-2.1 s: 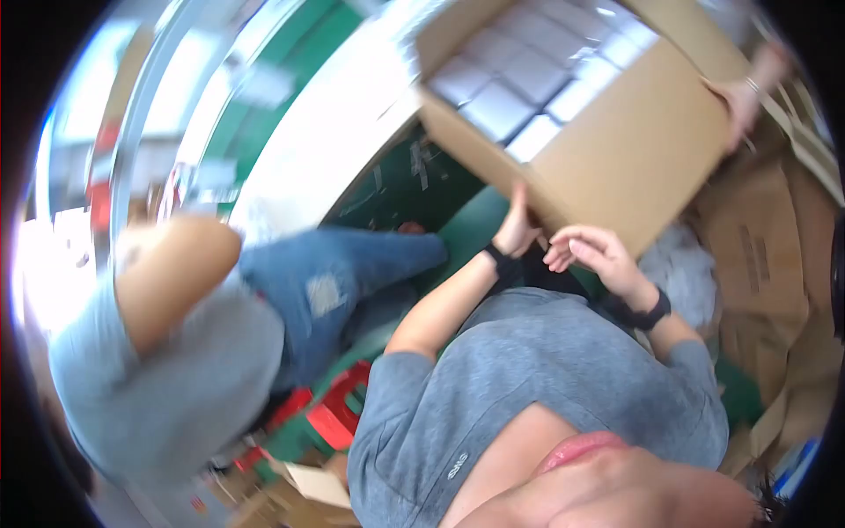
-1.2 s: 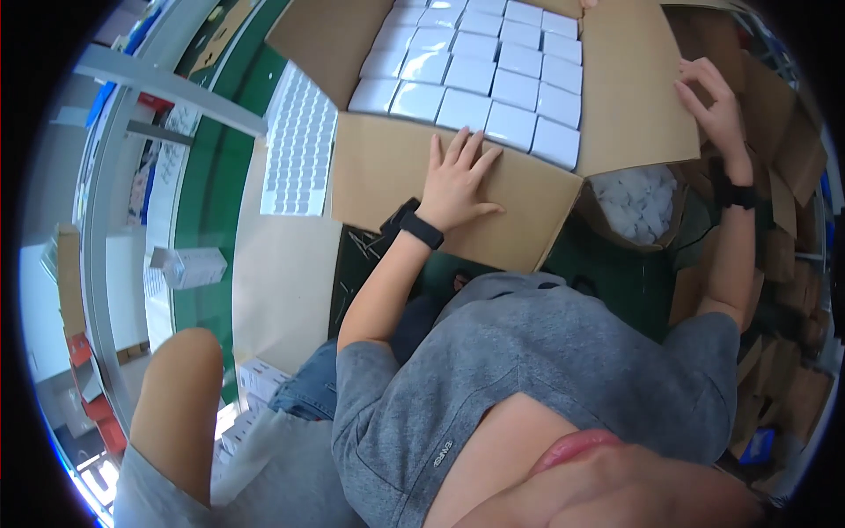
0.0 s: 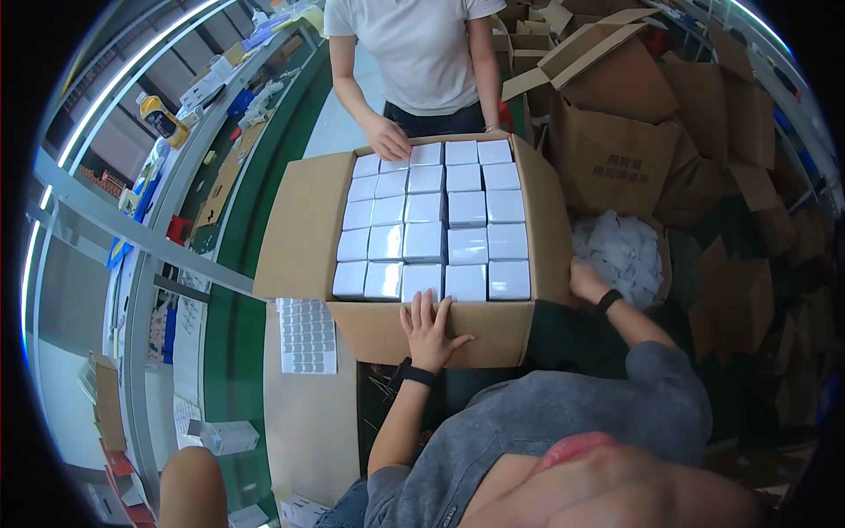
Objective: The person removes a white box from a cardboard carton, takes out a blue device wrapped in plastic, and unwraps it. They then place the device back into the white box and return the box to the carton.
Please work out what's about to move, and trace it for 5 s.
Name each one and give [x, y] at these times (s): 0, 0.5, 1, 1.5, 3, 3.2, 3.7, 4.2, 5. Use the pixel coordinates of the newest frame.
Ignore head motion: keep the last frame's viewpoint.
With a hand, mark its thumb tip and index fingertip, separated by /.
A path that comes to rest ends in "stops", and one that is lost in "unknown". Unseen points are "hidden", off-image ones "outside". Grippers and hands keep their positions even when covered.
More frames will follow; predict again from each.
left hand: [473, 335]/[449, 296] [479, 327]/[458, 290] [475, 337]/[459, 301] [451, 332]/[437, 303] [451, 327]/[436, 295] [452, 327]/[437, 295] [446, 332]/[430, 294] [426, 328]/[416, 297] [410, 325]/[392, 307]
right hand: [571, 273]/[573, 260] [529, 242]/[556, 223] [552, 255]/[564, 236] [552, 258]/[566, 238] [553, 250]/[569, 237] [552, 253]/[568, 239] [552, 253]/[569, 239] [548, 243]/[564, 232] [457, 292]/[428, 273]

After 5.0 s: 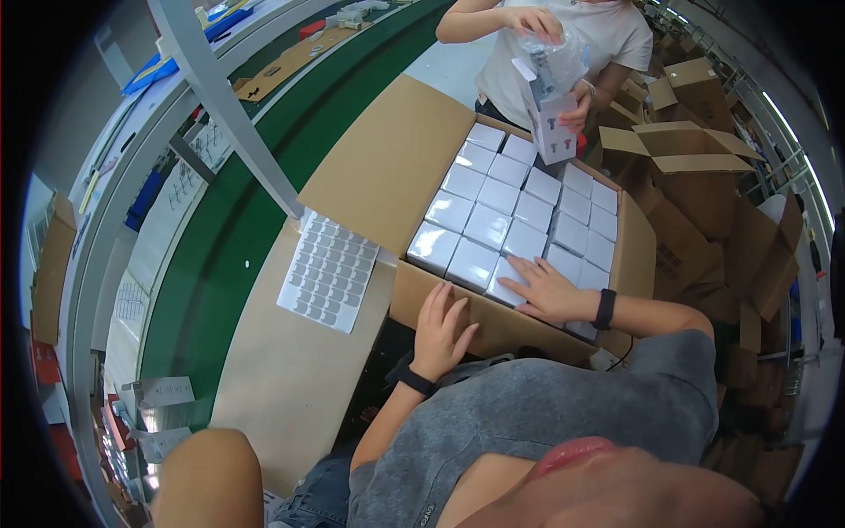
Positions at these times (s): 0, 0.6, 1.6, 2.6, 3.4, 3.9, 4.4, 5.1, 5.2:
white product box: [508, 281] [535, 326] [340, 343] [293, 372] [282, 379] [295, 384] [311, 380] [327, 373] [332, 367]
left hand: [475, 324]/[468, 299] [451, 355]/[420, 283] [391, 331]/[360, 299] [289, 372]/[286, 381] [300, 370]/[288, 368] [305, 375]/[289, 379] [330, 376]/[314, 366] [330, 381]/[322, 380] [332, 376]/[324, 371]
right hand: [524, 309]/[507, 279] [591, 327]/[532, 292] [395, 310]/[361, 280] [271, 333]/[247, 324] [317, 357]/[293, 364] [331, 359]/[322, 357] [329, 364]/[322, 361] [344, 362]/[334, 352] [350, 354]/[337, 344]

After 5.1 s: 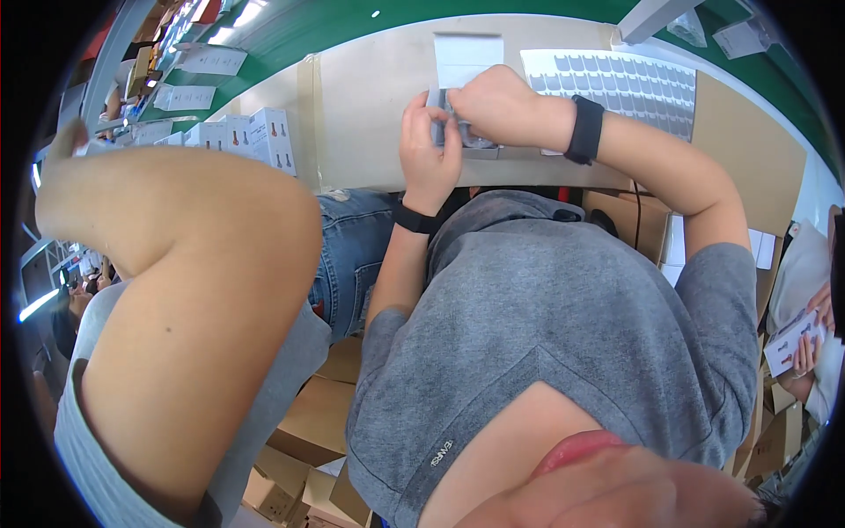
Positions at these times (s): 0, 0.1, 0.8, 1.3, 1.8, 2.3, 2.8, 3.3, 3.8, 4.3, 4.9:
white product box: [469, 116] [484, 117] [636, 180] outside outside stops
white product box: hidden hidden hidden hidden [685, 277] [681, 269] [670, 253] [721, 308] [611, 306] [539, 205] [510, 200]
left hand: [452, 126]/[448, 118] [461, 125]/[462, 113] [599, 235]/[638, 122] outside [454, 37]/[418, 20] [627, 191]/[640, 177] [646, 223]/[657, 208] [657, 266]/[689, 237] [581, 332]/[652, 290] [568, 243]/[622, 231] [520, 224]/[545, 177]
right hand: [480, 126]/[482, 110] [496, 126]/[495, 106] [614, 183]/[640, 141] unknown

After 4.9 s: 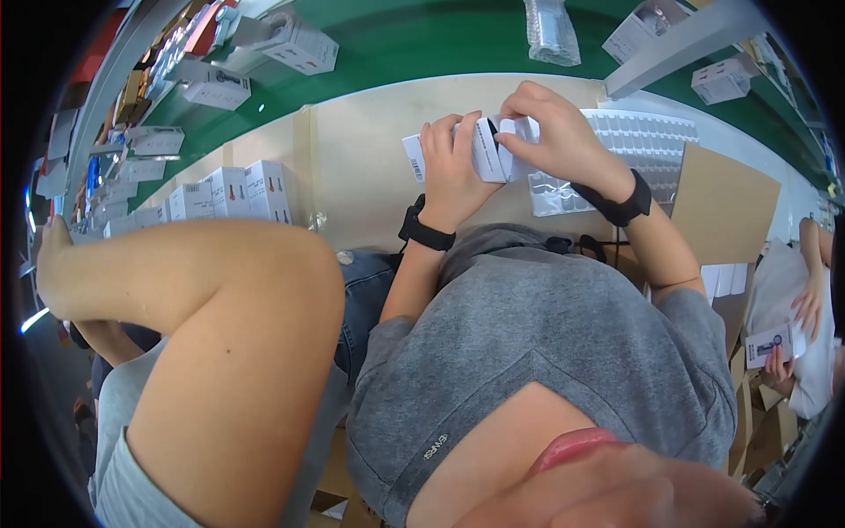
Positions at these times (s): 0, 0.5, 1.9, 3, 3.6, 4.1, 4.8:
white product box: [473, 150] [467, 161] [444, 131] [445, 111] [451, 121] [465, 103] [528, 113]
blue device in bubble wrap: hidden hidden [444, 133] [445, 109] [448, 120] [464, 112] [553, 120]
left hand: [507, 168]/[475, 111] [481, 185]/[434, 142] [457, 148]/[448, 134] [457, 135]/[445, 110] [461, 139]/[447, 113] [481, 141]/[469, 137] [501, 139]/[518, 104]
right hand: [513, 135]/[517, 105] [499, 102]/[487, 90] [469, 129]/[474, 122] [476, 115]/[473, 106] [477, 144]/[475, 137] [480, 125]/[482, 102] [571, 150]/[575, 101]

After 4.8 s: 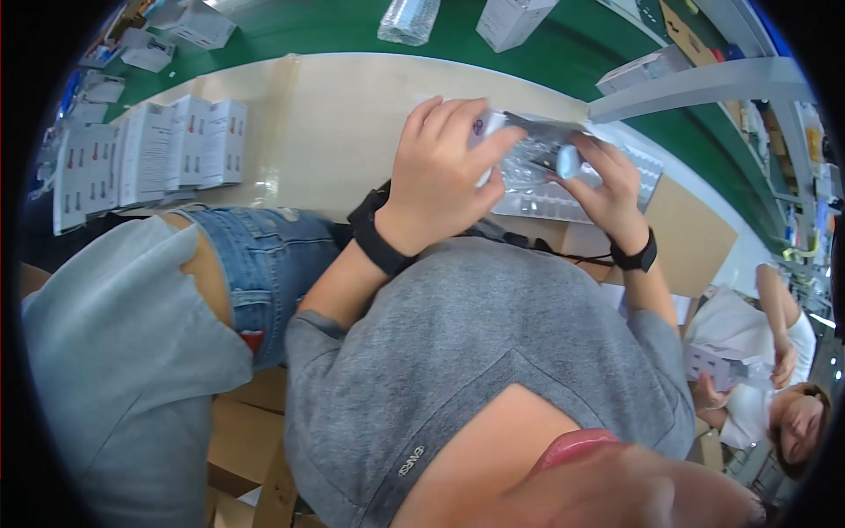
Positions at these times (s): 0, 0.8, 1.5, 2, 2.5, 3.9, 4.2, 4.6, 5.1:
white product box: [515, 145] [500, 123] [394, 25] [456, 101] [482, 116] [491, 120] [502, 126] [477, 140] [414, 49]
blue device in bubble wrap: [544, 158] [453, 118] [431, 130] [436, 105] [415, 93] [504, 80] [482, 79] [535, 17] [605, 22]
left hand: [489, 170]/[514, 139] [485, 163]/[482, 92] [437, 134]/[446, 102] [461, 141]/[438, 88] [407, 134]/[426, 81] [492, 155]/[469, 81] [515, 154]/[496, 99] [490, 141]/[466, 96] [427, 61]/[389, 35]
right hand: [549, 183]/[562, 139] [525, 178]/[515, 118] [514, 70]/[500, 64] [492, 83]/[479, 67] [504, 109]/[488, 79] [504, 103]/[511, 64] [487, 100]/[486, 49] [597, 7]/outside outside

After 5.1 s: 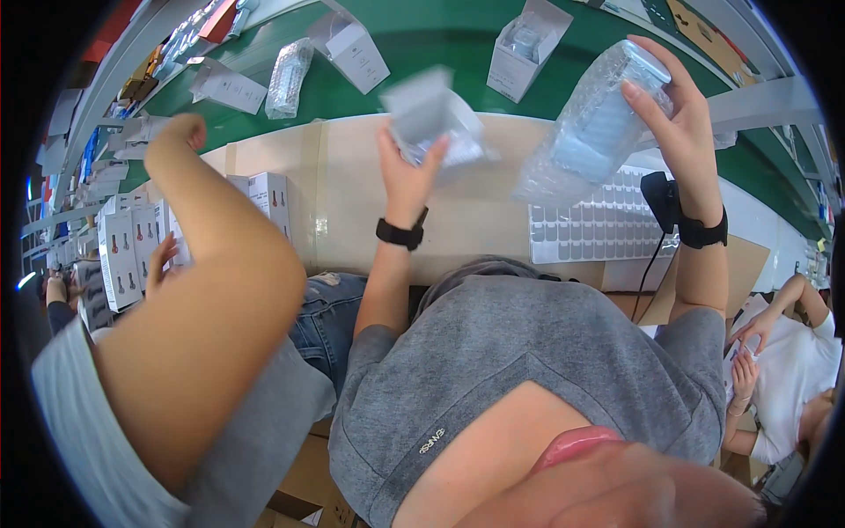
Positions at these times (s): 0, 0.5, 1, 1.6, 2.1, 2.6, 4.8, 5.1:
white product box: [433, 125] [413, 92] [399, 127] [400, 114] [429, 120] [528, 41] [632, 52] [632, 52]
blue device in bubble wrap: [601, 121] [579, 137] [523, 196] [529, 180] [537, 148] [586, 67] [654, 72] [654, 72]
left hand: [446, 137]/[409, 110] [423, 109]/[385, 90] [408, 123]/[380, 113] [407, 128]/[374, 121] [420, 136]/[397, 119] [504, 33]/[486, 30] [587, 357]/[585, 360] [558, 394]/[552, 391]
right hand: [628, 87]/[631, 45] [589, 153]/[583, 107] [540, 203]/[529, 170] [548, 185]/[524, 167] [563, 165]/[561, 157] [593, 47]/[592, 43] unknown

